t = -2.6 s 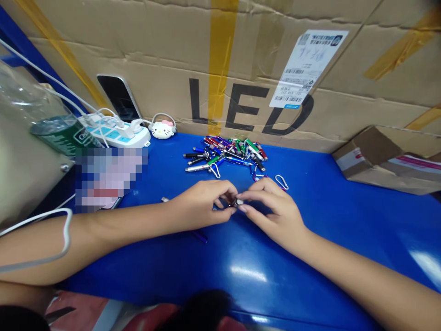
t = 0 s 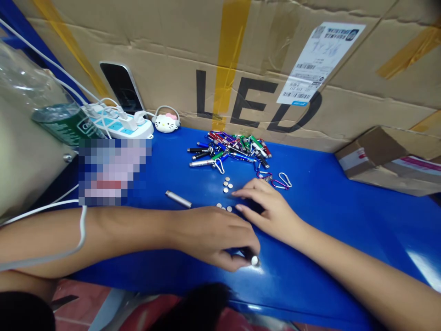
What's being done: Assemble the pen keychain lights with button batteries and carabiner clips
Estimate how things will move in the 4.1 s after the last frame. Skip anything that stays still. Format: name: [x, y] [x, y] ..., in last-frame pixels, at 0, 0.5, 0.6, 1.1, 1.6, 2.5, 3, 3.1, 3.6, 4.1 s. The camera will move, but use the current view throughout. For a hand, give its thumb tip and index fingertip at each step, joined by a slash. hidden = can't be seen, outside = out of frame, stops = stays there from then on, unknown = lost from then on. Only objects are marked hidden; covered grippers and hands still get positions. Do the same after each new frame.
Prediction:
purple pen light: [248, 256] [250, 254] [248, 243] [242, 227] [243, 225] [243, 217] [241, 205] [241, 204] [252, 205] [244, 207]
button battery: [229, 209] [234, 205] [244, 199] [253, 228] [255, 227] hidden hidden hidden hidden hidden
purple pen end cap: hidden hidden hidden hidden hidden [260, 192] [259, 205] [257, 206] [257, 208] [257, 210]
left hand: [245, 257]/[252, 258] [247, 258]/[253, 258] [247, 249]/[253, 246] [245, 234]/[248, 230] [246, 234]/[250, 228] [245, 223]/[257, 221] [247, 210]/[254, 208] [248, 209]/[255, 208] [243, 208]/[248, 206] [248, 211]/[258, 209]
right hand: [240, 205]/[232, 196] [238, 207]/[234, 204] [248, 203]/[244, 199] [259, 233]/[250, 225] [260, 233]/[252, 224] [267, 192]/[265, 192] [262, 209]/[261, 209] [261, 210]/[258, 210] [254, 200]/[261, 213] [259, 210]/[262, 224]

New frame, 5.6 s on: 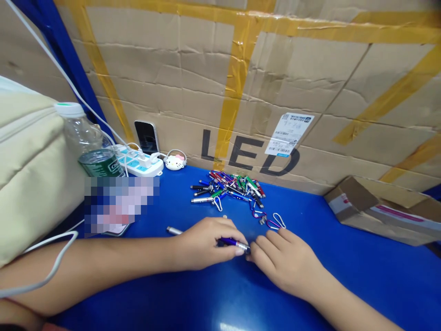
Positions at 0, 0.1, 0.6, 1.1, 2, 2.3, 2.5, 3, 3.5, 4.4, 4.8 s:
purple pen light: [232, 243] [232, 243] [234, 252] [240, 252] [240, 245] [233, 250] [234, 252] [240, 263] [237, 245] [229, 231] [222, 211]
purple carabiner: [273, 224] [273, 224] [273, 224] [273, 224] [273, 224] [273, 224] [273, 224] [273, 224] [263, 239] [238, 275] [236, 256]
purple pen end cap: [248, 249] [248, 250] [250, 261] [250, 254] [250, 247] [249, 247] [249, 247] [247, 247] [246, 247] hidden hidden
left hand: [242, 251]/[248, 251] [243, 254]/[249, 252] [245, 264]/[250, 261] [242, 257]/[249, 252] [241, 252]/[247, 248] [241, 257]/[246, 259] [241, 262]/[245, 262] [241, 269]/[239, 263] [239, 253]/[243, 247] [238, 237]/[236, 235] [236, 213]/[231, 216]
right hand: [252, 248]/[258, 254] [250, 249]/[259, 257] [245, 265]/[259, 262] [250, 256]/[255, 270] [244, 252]/[249, 259] [247, 252]/[255, 255] [243, 260]/[254, 265] [244, 270]/[250, 275] [262, 232]/[267, 228] [247, 275]/[233, 260] [244, 261]/[243, 262]

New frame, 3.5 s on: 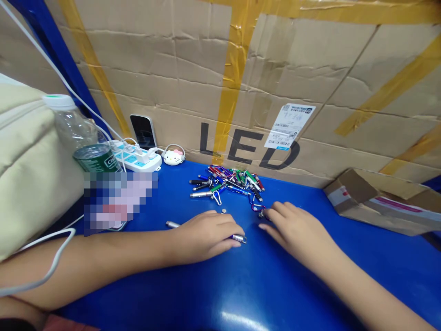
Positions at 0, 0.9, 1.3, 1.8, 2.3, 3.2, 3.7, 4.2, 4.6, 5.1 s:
purple pen light: [236, 238] [228, 225] [221, 205] [226, 224] [228, 225] [237, 232] [236, 228] [238, 223] [228, 211] hidden
purple carabiner: [262, 232] [237, 266] [236, 249] [237, 238] [239, 239] [247, 228] [248, 227] [250, 225] [246, 216] hidden
left hand: [238, 246]/[242, 240] [237, 230]/[235, 229] [235, 206]/[230, 210] [238, 235]/[226, 238] [241, 233]/[225, 239] [245, 234]/[244, 238] [243, 230]/[246, 233] [242, 227]/[250, 221] [238, 206]/[244, 206] [201, 183]/[204, 180]
right hand: [261, 225]/[267, 221] [246, 267]/[232, 253] [243, 253]/[242, 254] [240, 240]/[240, 239] [240, 238]/[247, 244] [249, 232]/[253, 235] [249, 230]/[252, 234] [250, 230]/[254, 234] [247, 227]/[249, 226] [236, 241]/[230, 234]

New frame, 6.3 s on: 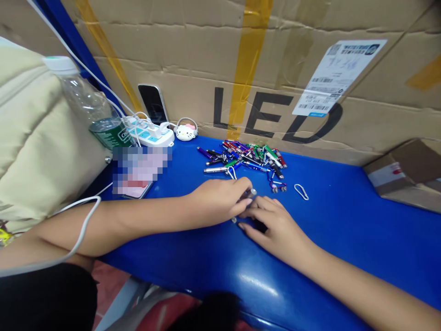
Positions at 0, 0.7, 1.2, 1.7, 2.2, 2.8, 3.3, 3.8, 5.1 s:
silver pen light: [248, 194] [245, 193] [250, 204] [251, 207] [239, 170] [252, 191] [252, 196] [251, 200] [240, 176]
button battery: [239, 223] [257, 210] [256, 203] [256, 207] hidden hidden hidden hidden hidden
button battery: [234, 220] [234, 220] [234, 220] [234, 220] [234, 220] [244, 214] [268, 197] [258, 201] hidden
left hand: [247, 201]/[246, 195] [246, 202]/[247, 195] [247, 214]/[250, 206] [247, 212]/[253, 207] [244, 178]/[245, 171] [251, 196]/[257, 191] [251, 204]/[256, 198] [252, 210]/[258, 203] [248, 184]/[246, 176]
right hand: [243, 224]/[240, 221] [254, 214]/[252, 209] [257, 210]/[254, 202] [258, 213]/[266, 191] [244, 223]/[236, 208] [247, 216]/[244, 213] [265, 204]/[268, 201] [260, 208]/[261, 200] [252, 210]/[252, 186]

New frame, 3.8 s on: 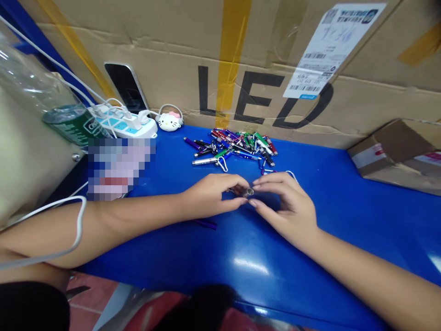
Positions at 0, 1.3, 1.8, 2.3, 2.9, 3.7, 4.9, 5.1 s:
silver pen light: [243, 192] [230, 167] [234, 173] [241, 186] [240, 188] [240, 184] [239, 188] [238, 189]
button battery: hidden [235, 184] [246, 183] [259, 183] [248, 188] hidden hidden hidden
left hand: [244, 202]/[249, 194] [239, 174]/[236, 166] [241, 180]/[240, 172] [243, 191]/[246, 185] [243, 195]/[246, 187] [243, 191]/[246, 183] [243, 193]/[250, 188] [241, 194]/[251, 189]
right hand: [252, 200]/[253, 192] [244, 201]/[243, 176] [244, 198]/[239, 190] [260, 188]/[259, 186] [257, 195]/[248, 194] [255, 192]/[252, 180] [260, 188]/[258, 186] [258, 191]/[255, 189]

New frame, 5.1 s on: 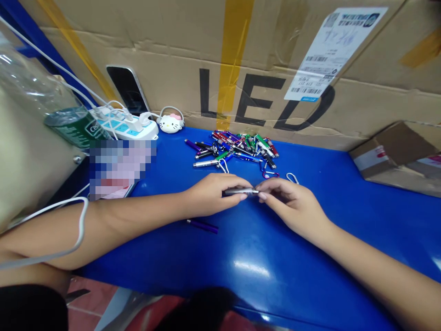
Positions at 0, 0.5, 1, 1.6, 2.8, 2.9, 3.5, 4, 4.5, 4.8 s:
silver pen light: [239, 192] [239, 196] [250, 205] [255, 206] [247, 204] [244, 198] [237, 187] [235, 172] [235, 171] [233, 175]
purple pen barrel: [203, 225] [203, 225] [203, 228] [202, 234] stops
silver carabiner: [292, 178] [292, 178] [292, 178] [292, 178] [292, 178] [292, 178] [292, 177] [277, 183] [269, 186] [263, 189]
silver pen end cap: [256, 193] [256, 198] [256, 205] [258, 207] [265, 208] [262, 200] [247, 183] [238, 162] [237, 160] [241, 168]
left hand: [243, 196]/[252, 191] [246, 203]/[256, 198] [246, 208]/[257, 206] [242, 208]/[259, 209] [253, 209]/[249, 211] [252, 204]/[248, 204] [244, 191]/[243, 190] [243, 175]/[243, 167] [243, 175]/[237, 166] [244, 181]/[244, 177]
right hand: [259, 194]/[257, 192] [259, 204]/[262, 206] [256, 209]/[259, 220] [258, 201]/[267, 227] [272, 206]/[269, 204] [285, 187]/[283, 182] [293, 179]/[296, 181] [277, 183]/[278, 188] [270, 186]/[264, 191] [265, 190]/[258, 190]

